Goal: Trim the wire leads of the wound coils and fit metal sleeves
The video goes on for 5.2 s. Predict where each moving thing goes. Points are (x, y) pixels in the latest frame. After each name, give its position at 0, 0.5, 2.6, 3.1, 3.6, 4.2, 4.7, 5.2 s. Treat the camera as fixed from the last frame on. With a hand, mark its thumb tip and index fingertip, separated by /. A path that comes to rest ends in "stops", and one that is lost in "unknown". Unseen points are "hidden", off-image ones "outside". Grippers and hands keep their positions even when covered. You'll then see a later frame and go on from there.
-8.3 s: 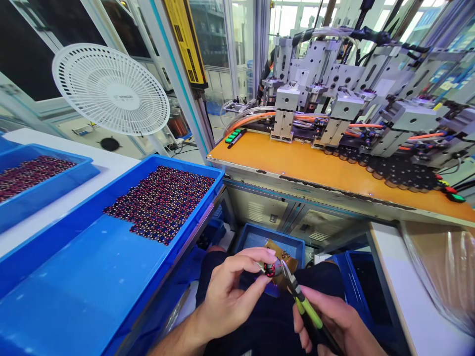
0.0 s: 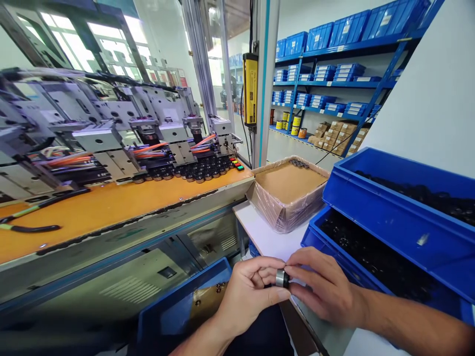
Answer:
silver metal ring: (280, 278) (279, 278) hidden (253, 273) (257, 263) (284, 276) (283, 276) (287, 280)
black plastic cap: (286, 280) (285, 280) hidden (256, 273) (253, 263) (280, 276) (279, 276) (283, 281)

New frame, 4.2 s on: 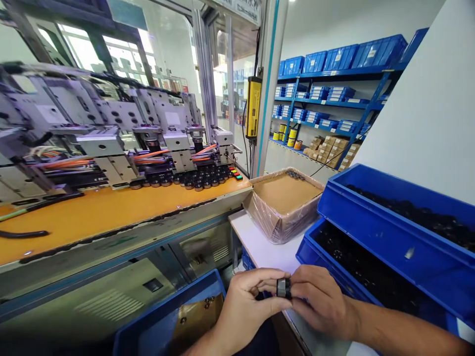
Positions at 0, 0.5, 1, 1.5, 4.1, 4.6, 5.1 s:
black plastic cap: (277, 288) (276, 287) (281, 292) (284, 297) hidden hidden hidden
left hand: (295, 310)/(288, 278) (293, 310)/(288, 274) (298, 312)/(288, 279) (288, 302)/(290, 283) (289, 176)/(288, 171) (305, 179)/(303, 175) (297, 210)/(294, 201)
right hand: (291, 295)/(288, 300) (295, 291)/(288, 283) (292, 301)/(288, 285) (297, 292)/(284, 287) unknown

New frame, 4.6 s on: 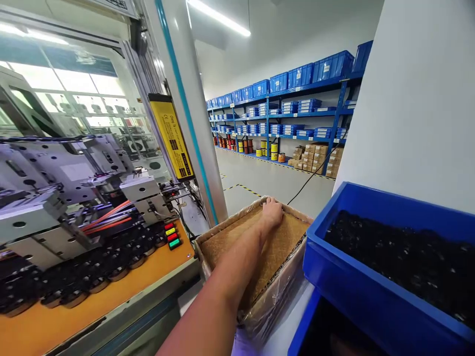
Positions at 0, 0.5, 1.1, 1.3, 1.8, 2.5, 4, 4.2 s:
left hand: (285, 212)/(283, 205) outside/(251, 310) unknown

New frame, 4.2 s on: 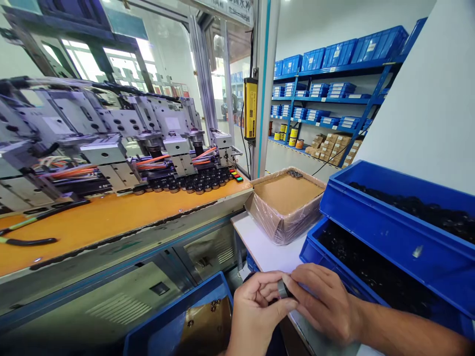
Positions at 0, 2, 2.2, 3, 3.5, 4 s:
silver metal ring: (284, 289) (254, 277) (270, 279) (284, 287) (285, 290) (287, 295)
black plastic cap: (288, 289) (250, 277) (265, 279) (280, 287) (281, 290) (286, 300)
left hand: (297, 306)/(283, 278) (265, 292)/(261, 271) (281, 295)/(277, 269) (297, 310)/(290, 275) (302, 315)/(292, 280) (295, 310)/(294, 288)
right hand: (296, 300)/(284, 286) (417, 180)/(396, 186) (311, 262)/(310, 260) (301, 291)/(292, 283) (297, 304)/(292, 290) (300, 299)/(289, 289)

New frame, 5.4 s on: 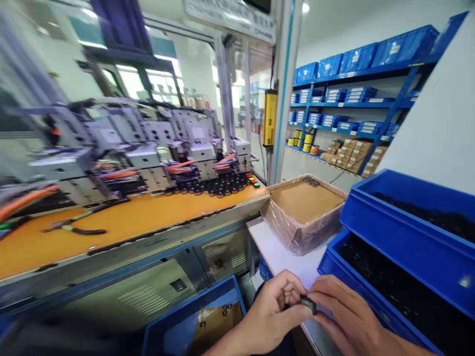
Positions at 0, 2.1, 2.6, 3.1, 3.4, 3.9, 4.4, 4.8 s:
silver metal ring: hidden hidden hidden hidden (309, 229) (288, 287) (308, 307) (302, 307)
black plastic cap: hidden hidden hidden hidden hidden (316, 283) (315, 309) (309, 308)
bunch of metal rings: (312, 182) (313, 186) (311, 193) (306, 197) stops
left hand: (316, 314)/(307, 299) (316, 190)/(314, 185) (323, 184)/(321, 181) (322, 182)/(320, 178) (316, 241)/(310, 223) (301, 315)/(294, 276) (323, 332)/(316, 295) (318, 333)/(310, 295)

